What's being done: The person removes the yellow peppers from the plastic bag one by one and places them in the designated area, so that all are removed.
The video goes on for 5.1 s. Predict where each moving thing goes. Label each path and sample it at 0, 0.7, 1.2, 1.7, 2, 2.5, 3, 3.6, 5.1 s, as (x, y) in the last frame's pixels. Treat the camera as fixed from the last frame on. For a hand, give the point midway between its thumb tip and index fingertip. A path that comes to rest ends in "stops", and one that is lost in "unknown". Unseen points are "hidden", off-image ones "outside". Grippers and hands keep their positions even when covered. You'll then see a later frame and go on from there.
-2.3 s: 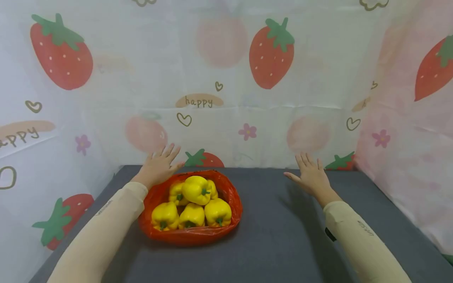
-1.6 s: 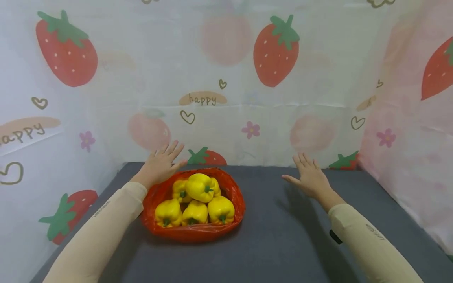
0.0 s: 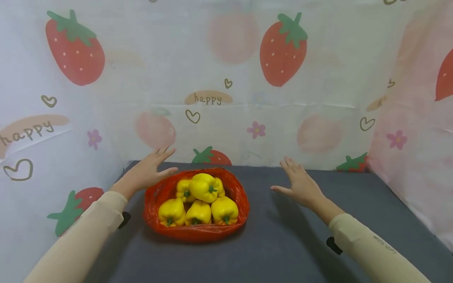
left hand: (178, 159) (172, 167) (167, 171) (165, 178) (164, 182) stops
right hand: (271, 172) (265, 177) (257, 180) (254, 180) (249, 181) unknown

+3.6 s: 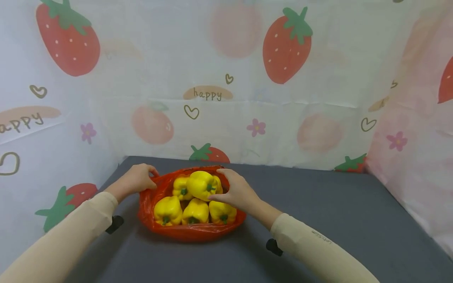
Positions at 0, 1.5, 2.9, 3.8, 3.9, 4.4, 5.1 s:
yellow bell pepper: (201, 186) (200, 184) (238, 184) (263, 180) (266, 180) (276, 180) (282, 184)
right hand: (211, 181) (200, 179) (237, 177) (261, 174) (264, 174) (274, 174) (279, 179)

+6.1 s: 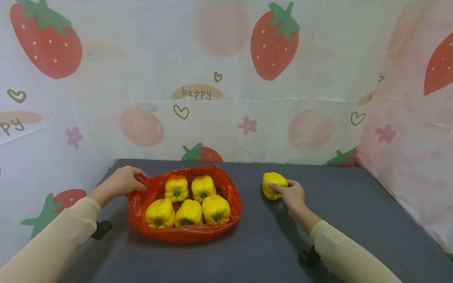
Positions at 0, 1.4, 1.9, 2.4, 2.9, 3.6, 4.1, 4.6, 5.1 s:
right hand: (272, 180) (274, 176) (258, 175) (241, 184) (228, 191) (216, 197) (214, 198) stops

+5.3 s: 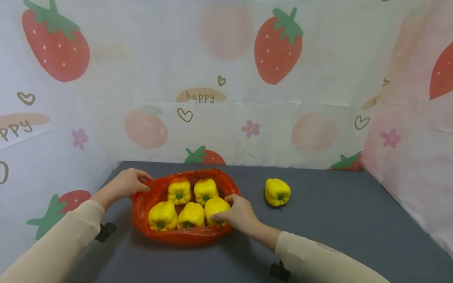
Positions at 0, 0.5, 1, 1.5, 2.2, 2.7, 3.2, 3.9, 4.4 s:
yellow bell pepper: (217, 212) (218, 211) (220, 209) (219, 206) (226, 202) (235, 196) (243, 192) (254, 190) (260, 185)
right hand: (216, 203) (217, 201) (219, 198) (219, 196) (226, 191) (233, 187) (242, 183) (252, 182) (259, 177)

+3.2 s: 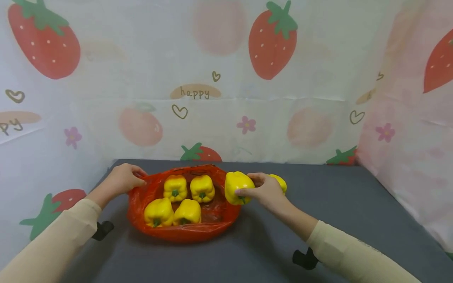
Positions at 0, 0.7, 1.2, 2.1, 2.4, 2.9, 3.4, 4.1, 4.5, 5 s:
yellow bell pepper: (239, 188) (250, 186) (256, 180) (272, 177) (279, 176) (288, 175) (298, 175) (303, 177) (304, 180) (306, 184)
right hand: (237, 179) (247, 178) (254, 173) (269, 168) (275, 169) (284, 167) (294, 166) (297, 168) (300, 171) (301, 175)

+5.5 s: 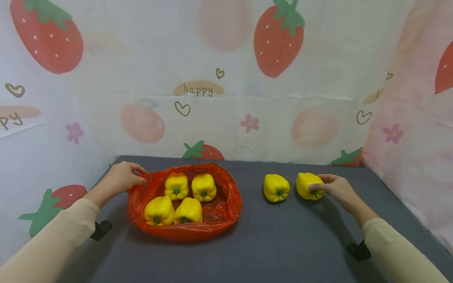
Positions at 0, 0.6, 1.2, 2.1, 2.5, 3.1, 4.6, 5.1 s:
right hand: (303, 177) (306, 178) (305, 178) (305, 177) (307, 172) (288, 162) (225, 187) (208, 193)

